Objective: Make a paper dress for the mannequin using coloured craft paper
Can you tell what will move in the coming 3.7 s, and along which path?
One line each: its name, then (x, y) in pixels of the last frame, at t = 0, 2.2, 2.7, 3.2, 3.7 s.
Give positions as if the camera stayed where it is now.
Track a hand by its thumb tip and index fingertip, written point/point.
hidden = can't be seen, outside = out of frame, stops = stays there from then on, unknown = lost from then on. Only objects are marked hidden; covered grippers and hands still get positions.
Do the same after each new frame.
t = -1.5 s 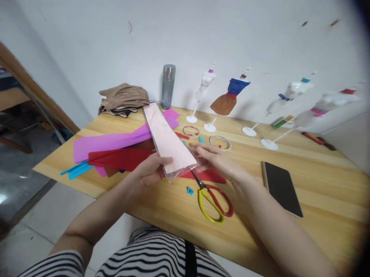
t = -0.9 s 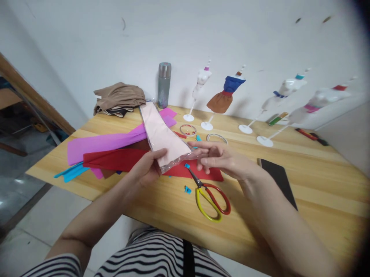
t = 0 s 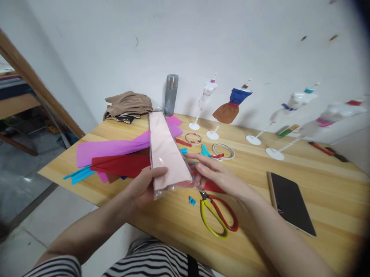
pale pink paper strip: (165, 152) hidden (150, 162) (147, 166) (148, 167)
clear plastic pack with dark blue paper: (166, 154) hidden (147, 162) (145, 166) (143, 167)
right hand: (192, 167)/(183, 158) (211, 143)/(209, 140) (208, 150)/(213, 147) (205, 153)/(210, 151) (209, 150)/(216, 153)

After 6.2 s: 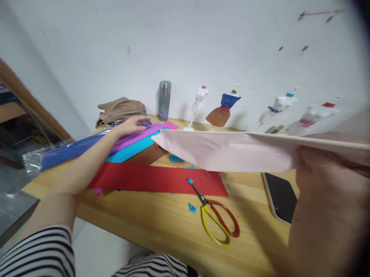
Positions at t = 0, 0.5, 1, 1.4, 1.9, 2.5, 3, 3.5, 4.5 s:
pale pink paper strip: hidden (266, 130) (171, 168) (173, 164) (166, 152) (174, 165) (158, 157) (146, 160) (127, 163)
clear plastic pack with dark blue paper: (84, 145) (110, 143) stops
scissors with red and yellow handles: (210, 209) (210, 209) (210, 209) (210, 209) (210, 209) (210, 209) (210, 209) (213, 208) (231, 201)
small turquoise paper scrap: (192, 208) (192, 208) (192, 208) (192, 208) (192, 208) (192, 208) (192, 208) (192, 208) (199, 217)
left hand: (147, 128)/(151, 120) (163, 125)/(161, 124) (143, 163)/(145, 158) (172, 156)/(174, 153) (166, 168)/(171, 160) (195, 160)/(194, 154) (187, 151)/(179, 147) unknown

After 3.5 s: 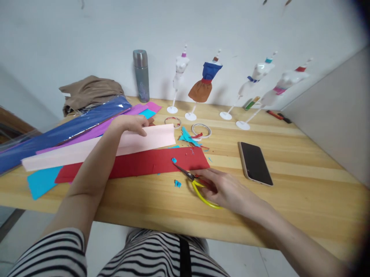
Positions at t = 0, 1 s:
pale pink paper strip: (122, 146) (103, 153)
scissors with red and yellow handles: (196, 182) (211, 172)
small turquoise paper scrap: (177, 184) (184, 192)
right hand: (206, 187)/(192, 174) (214, 178)/(206, 169)

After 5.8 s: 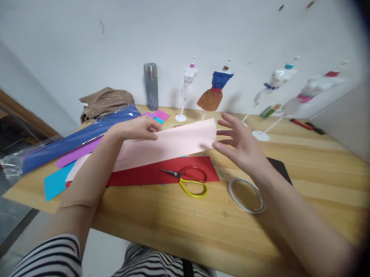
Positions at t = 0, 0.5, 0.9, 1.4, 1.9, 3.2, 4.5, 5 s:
pale pink paper strip: (146, 151) (142, 155) (139, 175) (129, 204) (131, 179) (143, 209) stops
scissors with red and yellow handles: (184, 178) (184, 178) (193, 168) (195, 173) hidden (199, 198) (195, 189) (220, 162)
red paper strip: (147, 175) (147, 175) (147, 175) (147, 175) (147, 175) (142, 169) (113, 148) (113, 148)
left hand: (157, 139)/(157, 139) (161, 146)/(166, 147) (149, 163)/(150, 166) (141, 187)/(140, 189) (159, 163)/(155, 167) (136, 162)/(134, 162) (161, 169)/(161, 170) (166, 183)/(162, 183)
right hand: (209, 141)/(218, 115) (204, 151)/(200, 147) (200, 180)/(192, 174) (201, 179)/(189, 165) unknown

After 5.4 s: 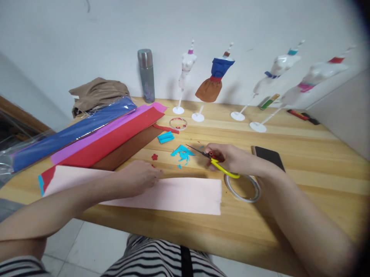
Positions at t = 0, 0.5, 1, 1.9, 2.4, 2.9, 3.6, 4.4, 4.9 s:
pale pink paper strip: (136, 192) (141, 201) (155, 185) (148, 151) (153, 148) (160, 134) (159, 140) stops
scissors with red and yellow handles: (213, 160) (191, 149) (202, 144) (221, 136) (231, 132) (228, 135) (224, 140) (228, 142) (267, 169)
left hand: (149, 182)/(149, 187) (140, 183)/(140, 195) (152, 170)/(148, 173) (159, 142)/(165, 139) (156, 140)/(149, 141) (155, 117)/(154, 118) (188, 145)/(197, 148) (196, 156)/(195, 150) (194, 155)/(193, 149)
right hand: (208, 164)/(207, 159) (183, 160)/(187, 150) unknown

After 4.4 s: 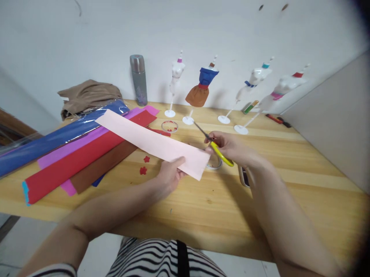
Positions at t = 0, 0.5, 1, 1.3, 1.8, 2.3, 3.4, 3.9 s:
scissors with red and yellow handles: (213, 145) (244, 168) (238, 180) (234, 186) (238, 177) (234, 173) (242, 171) (258, 189)
right hand: (202, 152)/(208, 145) (248, 167)/(213, 169) unknown

